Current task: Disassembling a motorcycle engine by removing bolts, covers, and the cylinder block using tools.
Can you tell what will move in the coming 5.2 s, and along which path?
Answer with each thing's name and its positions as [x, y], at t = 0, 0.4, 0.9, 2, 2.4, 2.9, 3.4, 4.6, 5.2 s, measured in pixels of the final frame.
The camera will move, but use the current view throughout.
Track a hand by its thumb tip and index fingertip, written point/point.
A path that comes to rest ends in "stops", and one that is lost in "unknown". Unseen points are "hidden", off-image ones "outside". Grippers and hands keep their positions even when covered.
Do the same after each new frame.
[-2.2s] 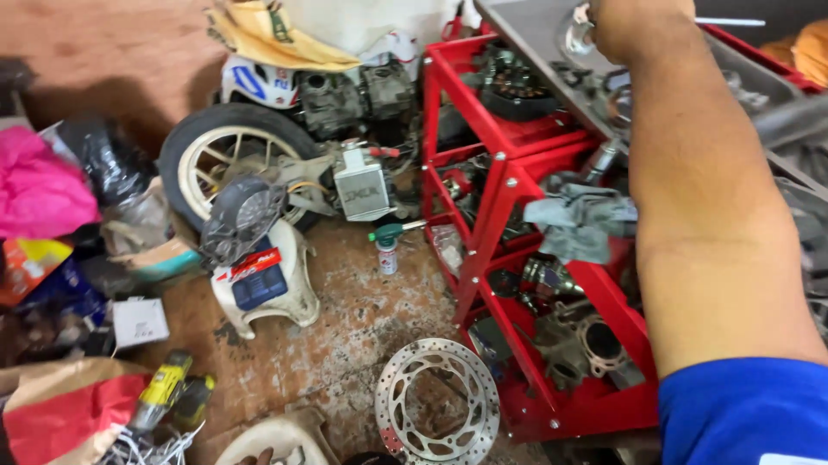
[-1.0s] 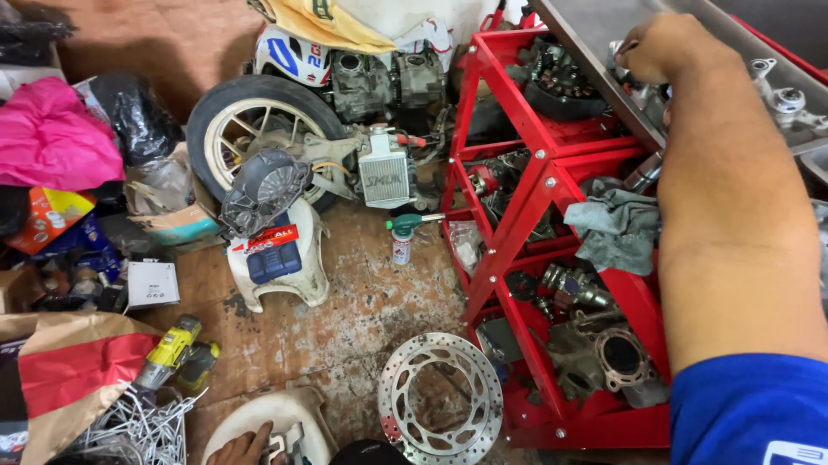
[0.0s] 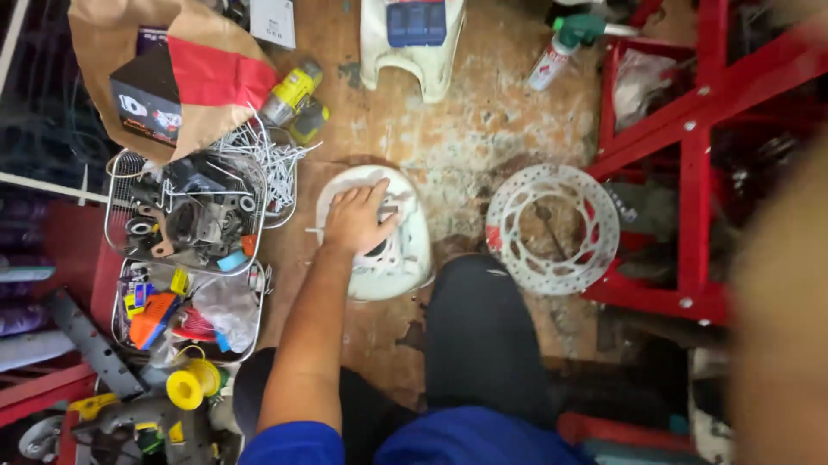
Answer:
silver cylinder head: [383, 239] [382, 239] [369, 235] [355, 251] [341, 248] [354, 259] [353, 266] [362, 260] [345, 266]
long silver hex key: hidden [432, 242] [469, 311] [465, 329] [467, 332] [462, 332] [468, 320] [455, 320] [466, 301]
left hand: [396, 218]/[385, 181] [354, 199]/[346, 172] [331, 289]/[330, 222] [312, 268]/[318, 291] [289, 278]/[325, 303] [332, 301]/[371, 316] [331, 312]/[325, 299] [380, 275]/[317, 235] [344, 267]/[302, 232]

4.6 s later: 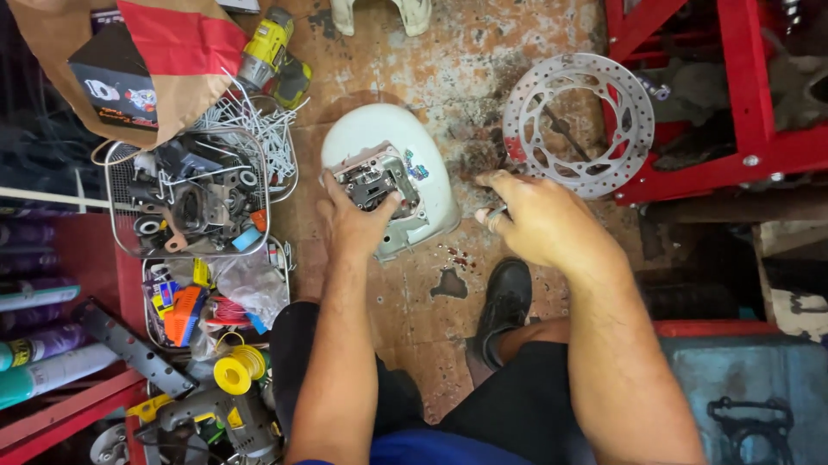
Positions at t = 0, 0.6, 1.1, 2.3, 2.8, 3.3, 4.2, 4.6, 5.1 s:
silver cylinder head: [379, 194] [363, 205] [315, 229] hidden hidden hidden hidden hidden hidden
long silver hex key: [495, 213] [503, 194] [639, 135] hidden hidden hidden outside [617, 16] [372, 273]
left hand: [402, 199]/[326, 173] [361, 201]/[309, 172] [330, 227]/[244, 162] unknown
right hand: [483, 219]/[488, 186] [500, 206]/[504, 175] [617, 98]/[626, 69] outside unknown

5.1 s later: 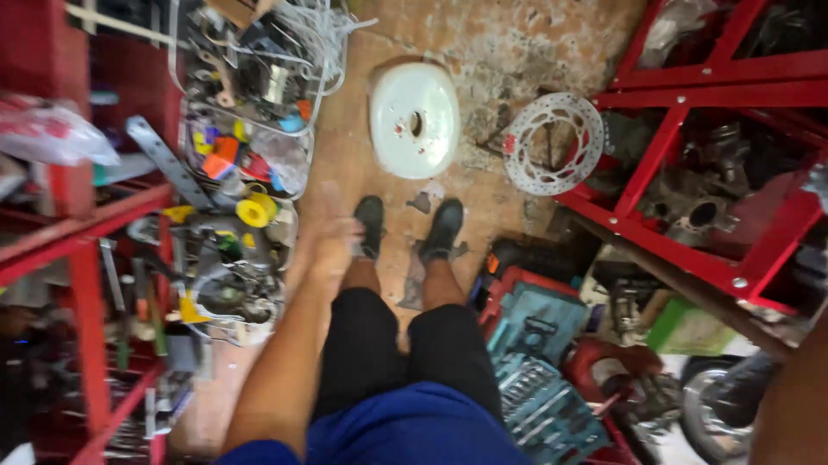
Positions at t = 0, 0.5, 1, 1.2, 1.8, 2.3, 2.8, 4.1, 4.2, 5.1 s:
long silver hex key: [390, 235] [312, 237] [336, 189] [328, 177] [382, 124] [393, 124] [396, 128] [399, 133] stops
grey-blue cloth rag: [818, 183] [532, 123] [362, 87] [372, 94] [378, 174] [391, 209] [416, 190] [453, 227] [449, 205] [416, 219]
white plastic stool with sticker: [414, 121] [414, 121] [414, 121] [414, 121] [399, 156] [400, 155] [403, 159] [401, 155] [400, 155] [405, 145]
left hand: [351, 221]/[355, 224] [316, 235]/[327, 239] [338, 189]/[346, 192] [331, 177]/[339, 180] [378, 137]/[377, 139] [385, 135]/[384, 139] [386, 136]/[384, 140] [382, 142]/[381, 136] [384, 142]/[382, 140] [379, 139]/[374, 136]

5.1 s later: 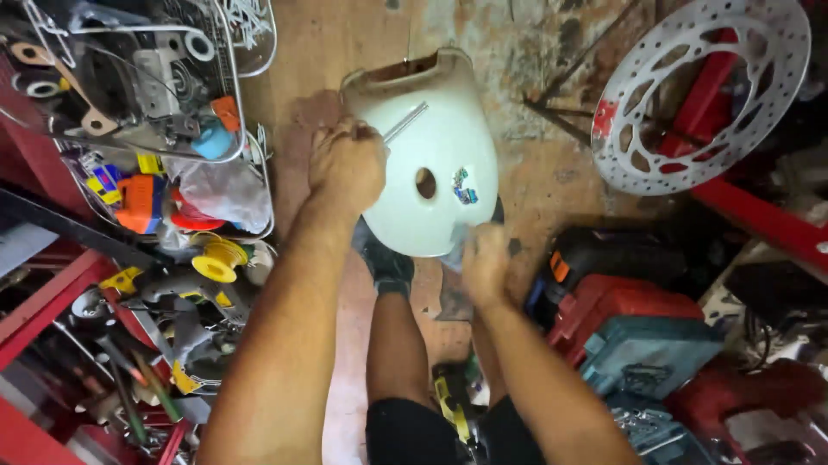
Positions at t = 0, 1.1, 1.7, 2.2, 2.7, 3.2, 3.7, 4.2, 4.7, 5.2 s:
long silver hex key: [399, 127] [389, 139] hidden hidden hidden hidden hidden outside outside outside
grey-blue cloth rag: [459, 248] [452, 218] [600, 335] outside outside outside outside outside outside outside
white plastic stool with sticker: [426, 171] [420, 178] [471, 189] stops
left hand: [374, 143]/[366, 134] [387, 155]/[367, 148] [270, 442]/[266, 443] unknown
right hand: [467, 234]/[465, 226] [419, 236]/[419, 233] [643, 355]/[640, 330] outside outside outside outside outside outside outside

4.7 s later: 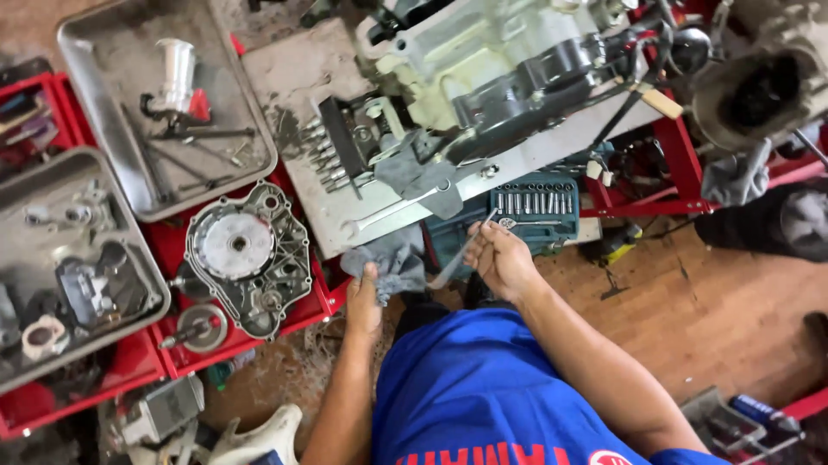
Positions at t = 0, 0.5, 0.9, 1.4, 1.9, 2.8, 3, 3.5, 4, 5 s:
long silver hex key: [455, 261] [550, 168] [558, 134] [558, 134] [558, 134] hidden hidden hidden hidden hidden
grey-blue cloth rag: [388, 262] [359, 286] [428, 276] [572, 220] [576, 206] [344, 163] [356, 77] [359, 29] outside [344, 32]
left hand: [373, 259]/[384, 270] [330, 272]/[347, 277] [399, 296]/[410, 276] [569, 257]/[569, 228] [549, 225]/[541, 196] [383, 177]/[344, 145] [405, 124]/[335, 35] [418, 82]/outside [409, 45]/outside [386, 17]/[380, 4]
right hand: [485, 225]/[476, 229] [573, 156]/[570, 158] [566, 150]/[558, 146] [592, 211]/[565, 214] [619, 266]/[585, 213] [582, 159]/[571, 177] [578, 151]/[561, 168] [591, 160]/[579, 162] [619, 135]/[614, 132] [671, 157]/[665, 149]

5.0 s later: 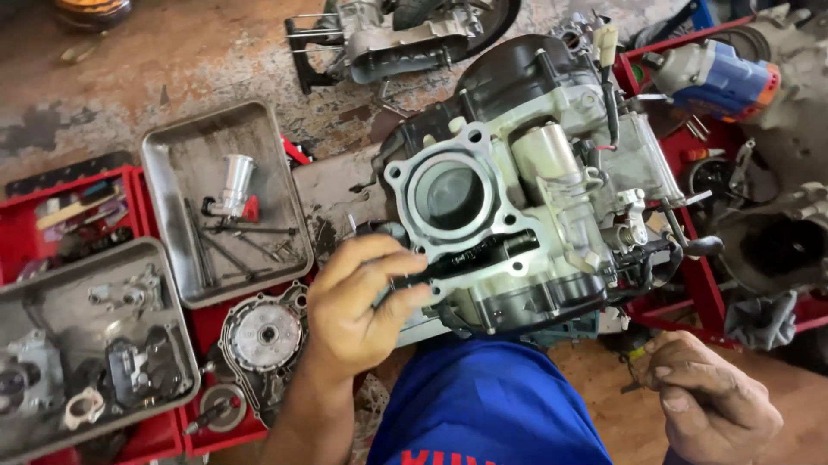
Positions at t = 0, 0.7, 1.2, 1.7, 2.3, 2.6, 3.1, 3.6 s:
grey-blue cloth rag: [386, 292] [70, 435] [135, 434] [117, 412] [219, 372] [364, 383] [345, 377] [360, 276]
black cam chain guide: [411, 278] [25, 368] [60, 404] [60, 353] [91, 326] stops
left hand: [421, 291]/[417, 260] outside [57, 455]/[55, 457] [42, 421]/[32, 422] [224, 367]/[214, 318] [439, 353]/[440, 279] [459, 340]/[415, 287] [410, 333]/[356, 213]

